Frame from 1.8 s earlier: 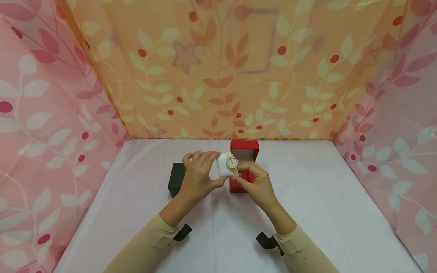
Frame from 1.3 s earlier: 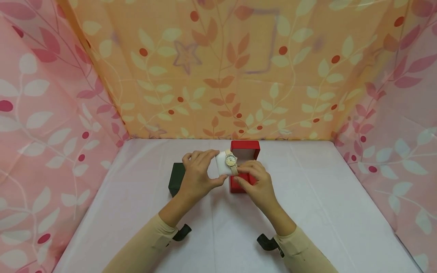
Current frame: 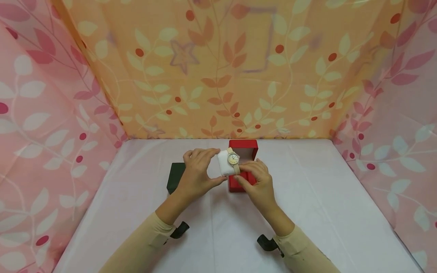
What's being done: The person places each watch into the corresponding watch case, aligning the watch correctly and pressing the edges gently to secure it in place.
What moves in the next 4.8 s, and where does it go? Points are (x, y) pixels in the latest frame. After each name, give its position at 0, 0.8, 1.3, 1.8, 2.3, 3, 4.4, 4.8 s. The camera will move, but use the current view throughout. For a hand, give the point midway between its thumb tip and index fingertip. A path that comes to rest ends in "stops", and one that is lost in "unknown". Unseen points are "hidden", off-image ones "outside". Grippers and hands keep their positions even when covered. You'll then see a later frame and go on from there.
gold watch on white cushion: (229, 162) (232, 170) stops
left hand: (222, 166) (224, 173) (225, 173) (228, 174) stops

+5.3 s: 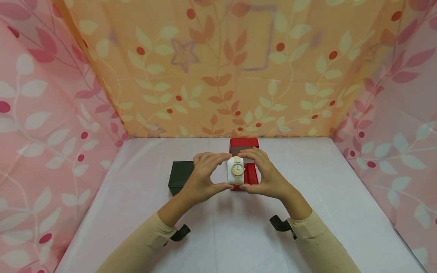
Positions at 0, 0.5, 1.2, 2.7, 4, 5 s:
gold watch on white cushion: (236, 171) (237, 171) (235, 168) (237, 169) (246, 167) (249, 169)
left hand: (231, 173) (232, 173) (231, 170) (232, 171) (242, 168) (244, 169)
right hand: (239, 172) (238, 172) (235, 169) (240, 170) (251, 168) (252, 170)

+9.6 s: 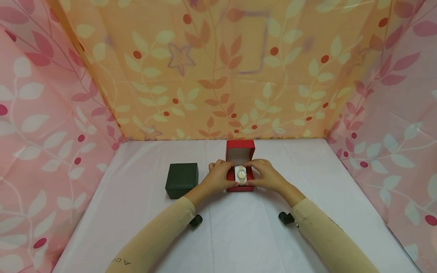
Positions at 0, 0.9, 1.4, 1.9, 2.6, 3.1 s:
left hand: (237, 176) (236, 176) (237, 177) (236, 175) (226, 163) (224, 153)
right hand: (244, 176) (244, 176) (243, 176) (245, 173) (256, 167) (259, 156)

